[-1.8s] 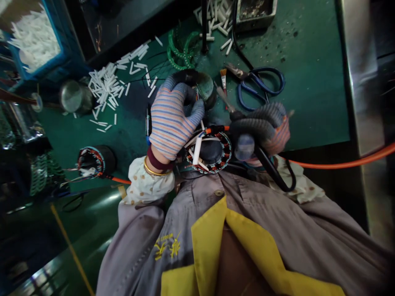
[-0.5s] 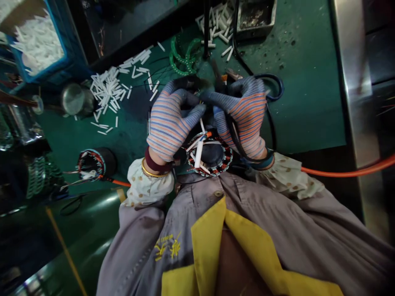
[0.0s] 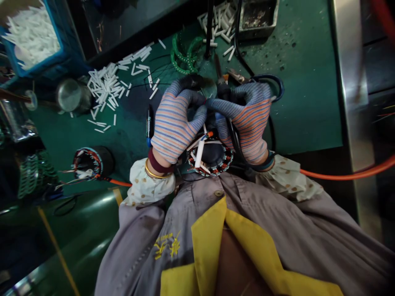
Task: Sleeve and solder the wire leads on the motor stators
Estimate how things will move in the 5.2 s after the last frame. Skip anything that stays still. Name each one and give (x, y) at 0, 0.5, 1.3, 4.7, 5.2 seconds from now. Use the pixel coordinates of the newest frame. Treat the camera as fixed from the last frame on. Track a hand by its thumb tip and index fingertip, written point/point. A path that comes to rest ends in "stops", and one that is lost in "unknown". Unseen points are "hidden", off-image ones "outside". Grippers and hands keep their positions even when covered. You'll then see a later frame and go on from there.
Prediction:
black soldering iron: (223, 93) (236, 133) (231, 108) hidden (240, 114)
motor stator with orange cable: (211, 154) (210, 153) (202, 145) stops
left hand: (213, 110)/(199, 107) (200, 108)/(193, 107) (202, 104)/(196, 103) (197, 96)/(186, 100) (197, 99)/(194, 102)
right hand: (208, 116)/(206, 102) (231, 153)/(220, 139) (212, 130)/(205, 120) unknown

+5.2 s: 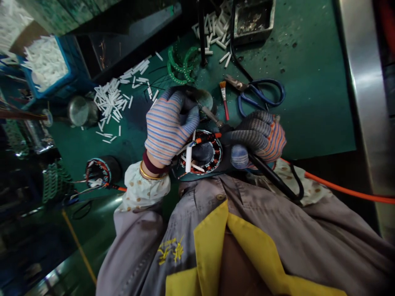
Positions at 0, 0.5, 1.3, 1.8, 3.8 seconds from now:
black soldering iron: (231, 134) (232, 132) (229, 132) hidden (268, 9)
motor stator with orange cable: (202, 153) (207, 150) (210, 146) (211, 145) (197, 171)
left hand: (194, 109)/(192, 113) (193, 107)/(190, 111) (197, 109)/(187, 110) (194, 108)/(189, 108) (174, 104)/(176, 84)
right hand: (223, 149)/(213, 137) (221, 148)/(212, 139) (209, 141)/(213, 138) unknown

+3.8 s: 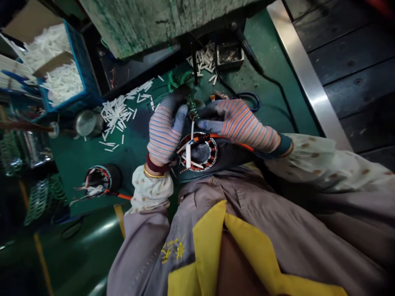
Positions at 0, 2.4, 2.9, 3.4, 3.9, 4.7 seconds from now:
motor stator with orange cable: (199, 153) outside outside outside outside hidden
motor stator with orange cable: hidden hidden (259, 152) (208, 159) (209, 160) (203, 162)
left hand: (178, 111)/(178, 98) (142, 120)/(140, 116) (167, 97)/(171, 88) (189, 112)/(205, 106) (210, 149)/(213, 144) (189, 124)/(184, 118)

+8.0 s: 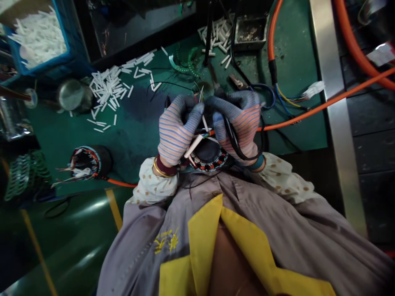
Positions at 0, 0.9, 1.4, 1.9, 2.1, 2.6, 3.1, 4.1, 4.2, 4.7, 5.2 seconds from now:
black soldering iron: (220, 96) (233, 138) (223, 98) (221, 98) (234, 132) (230, 133) (231, 120) (223, 92) (223, 92) (222, 95) (228, 132)
left hand: (210, 103)/(200, 113) (201, 116)/(196, 113) (205, 111)/(196, 110) (211, 109)/(194, 111) (211, 108)/(191, 110) (205, 112)/(193, 111) (208, 105)/(194, 110) (199, 104)/(193, 107) (199, 104)/(194, 107) (202, 105)/(195, 109) (202, 108)/(195, 107)
right hand: (216, 119)/(210, 104) (215, 145)/(218, 145) (211, 115)/(204, 103) (210, 117)/(205, 107) (217, 138)/(214, 135) (213, 146)/(215, 143) (214, 133)/(214, 132) (203, 109)/(204, 98) (203, 110)/(204, 99) (206, 114)/(204, 103) (216, 141)/(217, 144)

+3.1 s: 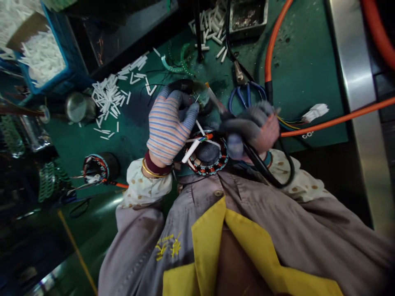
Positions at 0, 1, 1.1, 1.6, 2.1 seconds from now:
black soldering iron: (229, 118) (218, 90) (218, 90) (217, 94) (227, 132)
left hand: (203, 105)/(189, 111) (193, 104)/(188, 108) (194, 104)/(189, 108) (196, 105)/(190, 109) (197, 108)/(190, 107)
right hand: (213, 133)/(214, 131) (200, 109)/(200, 96) (200, 109)/(201, 98) (202, 114)/(201, 102) (216, 142)/(218, 143)

